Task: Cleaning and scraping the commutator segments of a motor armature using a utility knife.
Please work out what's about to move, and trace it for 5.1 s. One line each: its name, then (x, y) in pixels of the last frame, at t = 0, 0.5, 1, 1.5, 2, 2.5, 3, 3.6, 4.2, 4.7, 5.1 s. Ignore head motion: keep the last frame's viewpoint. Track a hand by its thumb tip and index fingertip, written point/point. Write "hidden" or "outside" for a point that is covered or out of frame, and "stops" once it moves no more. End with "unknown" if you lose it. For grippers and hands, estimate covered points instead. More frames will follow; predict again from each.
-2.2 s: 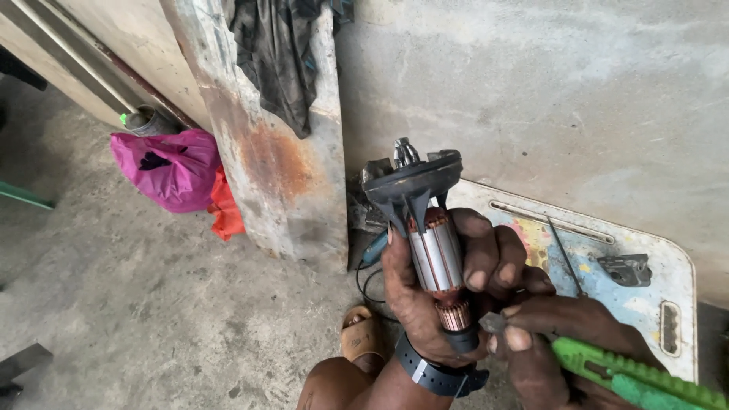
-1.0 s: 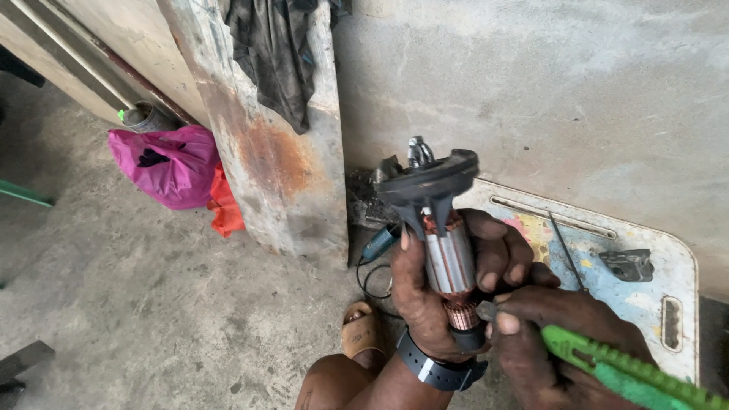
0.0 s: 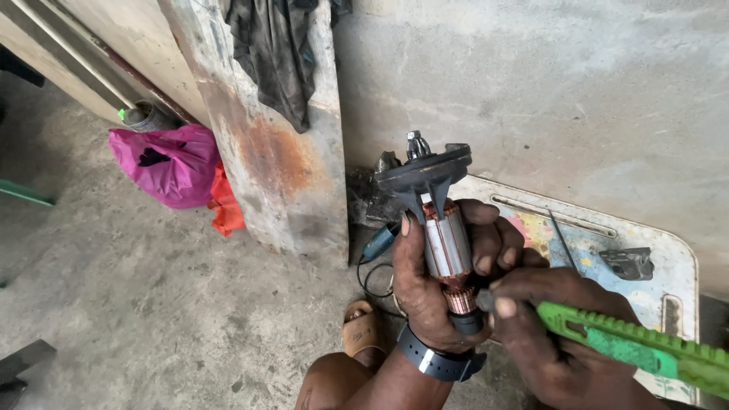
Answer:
green utility knife: (615, 338) (616, 331) (609, 367) (617, 359) (609, 361) (615, 348) (616, 341) (611, 328) (616, 352) (610, 360) (609, 355)
left hand: (407, 220)/(488, 214) (411, 215)/(487, 196) (391, 217)/(497, 187) (386, 213)/(488, 203) (391, 213)/(491, 215) (400, 216)/(500, 216) (401, 214)/(492, 213) (403, 212)/(495, 221) (398, 224)/(478, 227) (398, 224)/(482, 235) (400, 223)/(489, 232)
right hand: (502, 311)/(508, 294) (498, 308)/(501, 289) (500, 320)/(499, 322) (510, 322)/(511, 320) (499, 320)/(496, 318) (501, 316)/(501, 309) (503, 314)/(504, 301) (498, 309)/(498, 299) (507, 317)/(511, 308) (499, 325)/(500, 315) (496, 320)/(497, 315)

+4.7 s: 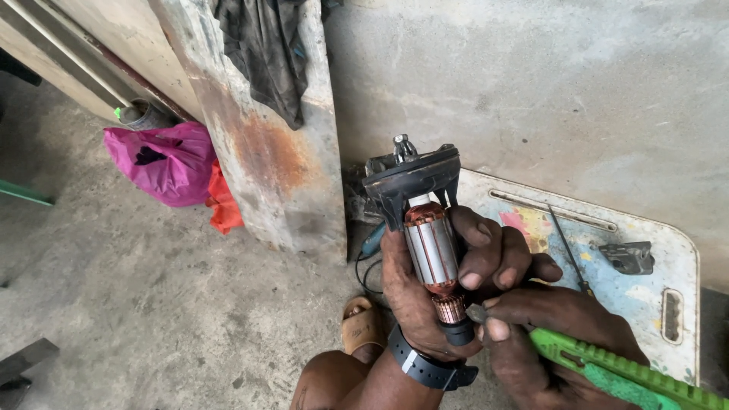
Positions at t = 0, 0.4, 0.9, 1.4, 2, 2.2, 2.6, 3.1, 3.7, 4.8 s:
motor armature with black end plate: (429, 239) (432, 237) (434, 238) (438, 236) (436, 233) (434, 232) (434, 241) (491, 261) (522, 238) (465, 214)
green utility knife: (609, 368) (609, 362) (611, 360) (615, 347) (613, 328) (622, 312) (723, 321) (666, 237) (680, 248) (635, 362)
left hand: (391, 226)/(476, 237) (392, 225)/(484, 234) (396, 217)/(488, 234) (399, 217)/(491, 231) (399, 220)/(484, 229) (397, 219)/(480, 230) (390, 232)/(481, 254) (463, 230)/(528, 294) (477, 231)/(563, 247) (432, 211)/(508, 213)
right hand: (494, 330)/(496, 320) (492, 325)/(493, 319) (494, 319)/(490, 323) (501, 310)/(512, 287) (494, 308)/(496, 293) (508, 309)/(502, 293) (653, 296)/(585, 297) (611, 210)/(531, 154) (569, 203)/(562, 156) (547, 317)/(555, 295)

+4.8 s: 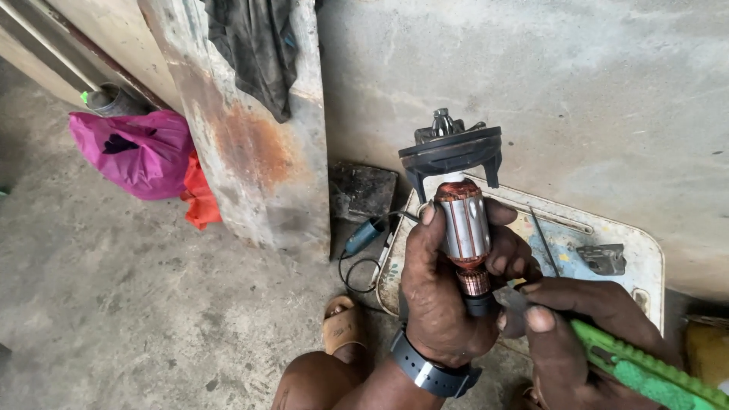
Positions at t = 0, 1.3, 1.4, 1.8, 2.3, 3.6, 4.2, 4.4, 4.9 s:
green utility knife: (627, 361) (600, 352) (600, 352) (596, 349) (606, 348) (607, 335) stops
left hand: (428, 209)/(505, 212) (444, 218)/(505, 211) (438, 217)/(498, 210) (439, 215)/(495, 210) (441, 212)/(493, 211) (434, 211)/(489, 209) stops
right hand: (541, 317)/(547, 295) (515, 295)/(516, 297) (508, 291)/(508, 303) (510, 290)/(523, 276) (511, 288)/(519, 277) (511, 283)/(518, 269) (513, 282)/(523, 267) stops

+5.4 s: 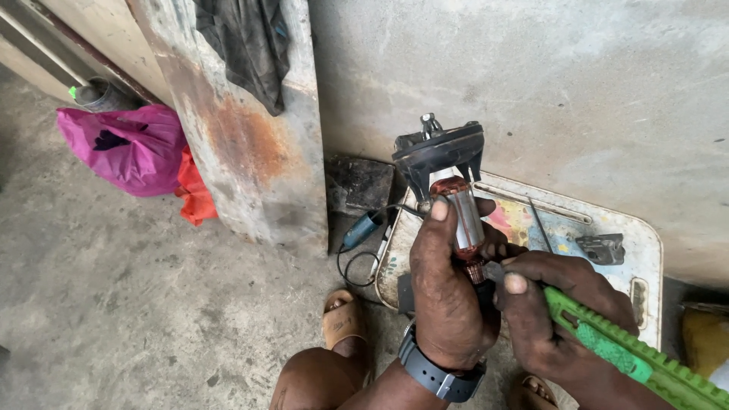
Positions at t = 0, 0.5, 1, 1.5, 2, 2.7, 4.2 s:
left hand: (431, 211)/(490, 206) (432, 209)/(483, 210) (428, 212)/(484, 208) (435, 214)/(485, 208) (438, 211)/(471, 211) (436, 209)/(477, 200) (430, 215)/(473, 210)
right hand: (513, 277)/(512, 275) (506, 280)/(506, 274) (512, 290)/(523, 272) (508, 286)/(516, 276) (505, 284)/(506, 277) (507, 274)/(512, 259) (505, 273)/(509, 260)

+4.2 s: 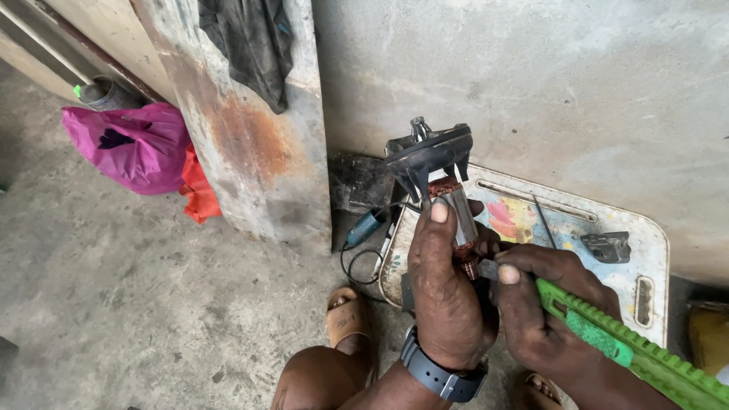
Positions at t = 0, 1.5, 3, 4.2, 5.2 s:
green utility knife: (604, 328) (605, 331) (601, 330) (595, 325) (606, 303)
left hand: (432, 213)/(475, 207) (425, 214)/(472, 219) (428, 212)/(467, 216) (436, 210)/(470, 195) (435, 212)/(462, 199)
right hand: (507, 271)/(511, 259) (503, 275)/(505, 272) (500, 279)/(504, 268) (499, 274)/(500, 265) (497, 278)/(497, 272)

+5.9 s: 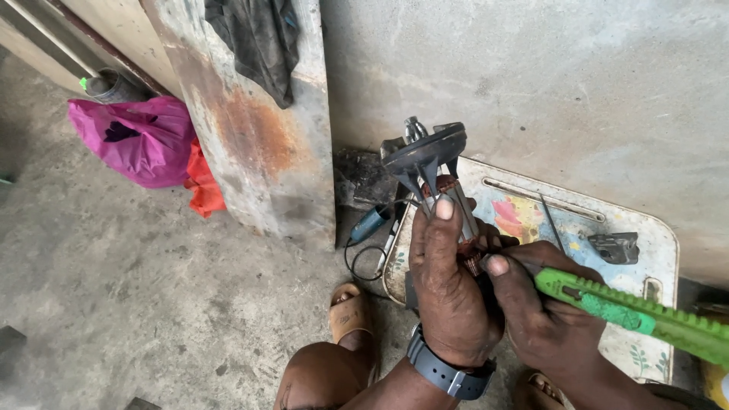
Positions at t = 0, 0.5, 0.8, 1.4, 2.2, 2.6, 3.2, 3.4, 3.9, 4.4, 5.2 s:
green utility knife: (609, 302) (608, 299) (608, 282) (618, 306) (604, 332) (607, 323) (605, 323) (615, 314) (610, 320) (603, 327) (611, 322)
left hand: (439, 211)/(463, 211) (437, 212)/(461, 197) (430, 209)/(463, 205) (424, 210)/(472, 210) (438, 214)/(472, 198) (442, 213)/(467, 199) (437, 210)/(469, 200) (434, 211)/(466, 200) (438, 212)/(468, 205) (446, 211)/(471, 206) (432, 209)/(467, 208)
right hand: (497, 266)/(495, 271) (496, 267)/(498, 277) (495, 273)/(517, 254) (512, 278)/(527, 261) (500, 284)/(511, 271) (506, 287)/(506, 273) (501, 284)/(504, 271) (517, 280)/(524, 265) (506, 280)/(512, 267) (501, 280)/(508, 268) (510, 281)/(515, 269)

